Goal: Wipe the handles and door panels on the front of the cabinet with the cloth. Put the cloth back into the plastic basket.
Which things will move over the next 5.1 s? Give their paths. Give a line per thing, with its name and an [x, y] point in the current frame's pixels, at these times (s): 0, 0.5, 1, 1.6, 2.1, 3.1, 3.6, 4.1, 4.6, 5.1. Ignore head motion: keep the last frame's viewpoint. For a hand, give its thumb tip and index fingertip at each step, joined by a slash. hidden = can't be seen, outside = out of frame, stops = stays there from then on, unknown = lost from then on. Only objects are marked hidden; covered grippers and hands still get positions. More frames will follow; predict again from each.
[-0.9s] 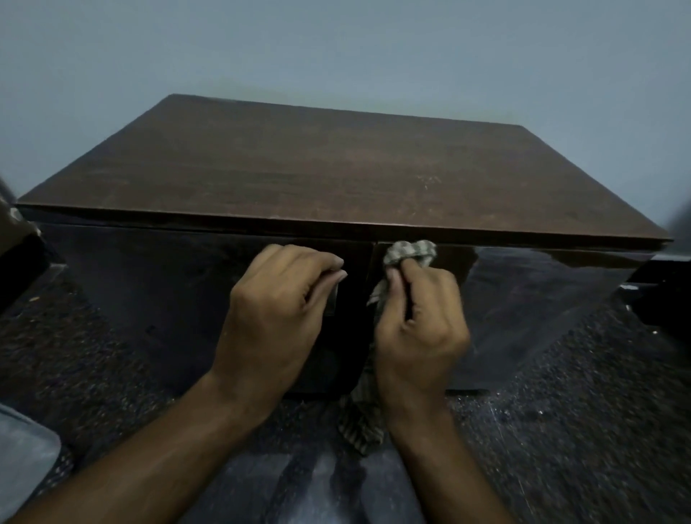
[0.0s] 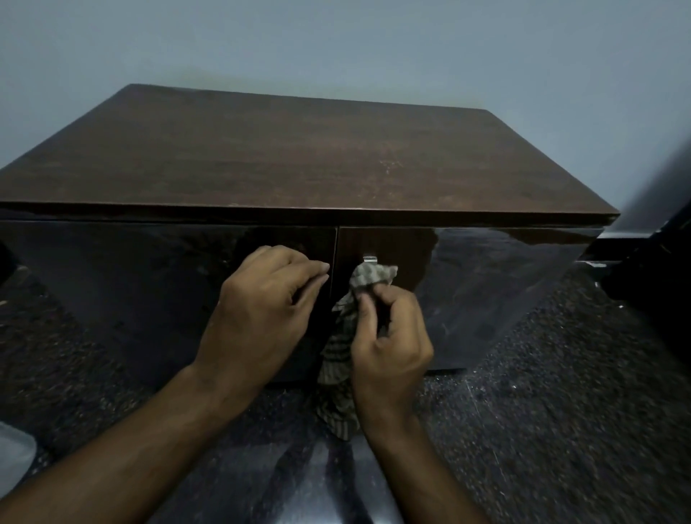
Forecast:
green and beige checked cloth: [343, 340] [339, 360] [299, 328] [291, 347] [291, 343] [306, 338] [306, 349] [322, 335] [334, 389] [317, 390]
left hand: [321, 277]/[319, 265] [307, 275]/[306, 264] [280, 266]/[279, 252] [286, 281]/[285, 271] [286, 279]/[283, 268] [274, 273]/[269, 273] [268, 284]/[261, 286] [300, 395]/[284, 383] [306, 350]/[331, 356] [298, 375]/[308, 366]
right hand: [372, 299]/[377, 295] [365, 317]/[371, 311] [313, 274]/[323, 253] [305, 311]/[310, 302] [308, 307]/[310, 302] [321, 265]/[317, 257] [319, 286]/[317, 292] [318, 263]/[312, 254] [369, 373]/[354, 353] [345, 350]/[303, 364]

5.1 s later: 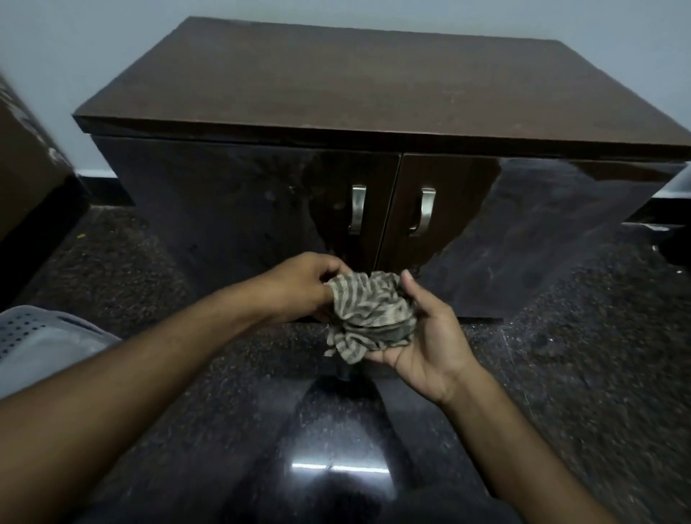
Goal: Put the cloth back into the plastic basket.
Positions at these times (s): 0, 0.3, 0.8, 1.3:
green and beige checked cloth: [369, 313] [328, 302] [59, 387] [12, 400]
left hand: [353, 298]/[362, 292] [311, 305]/[323, 284] [12, 428]/[35, 421] outside
right hand: [397, 279]/[356, 291] [325, 288]/[311, 283] [39, 377]/[45, 375] [22, 399]/[13, 389]

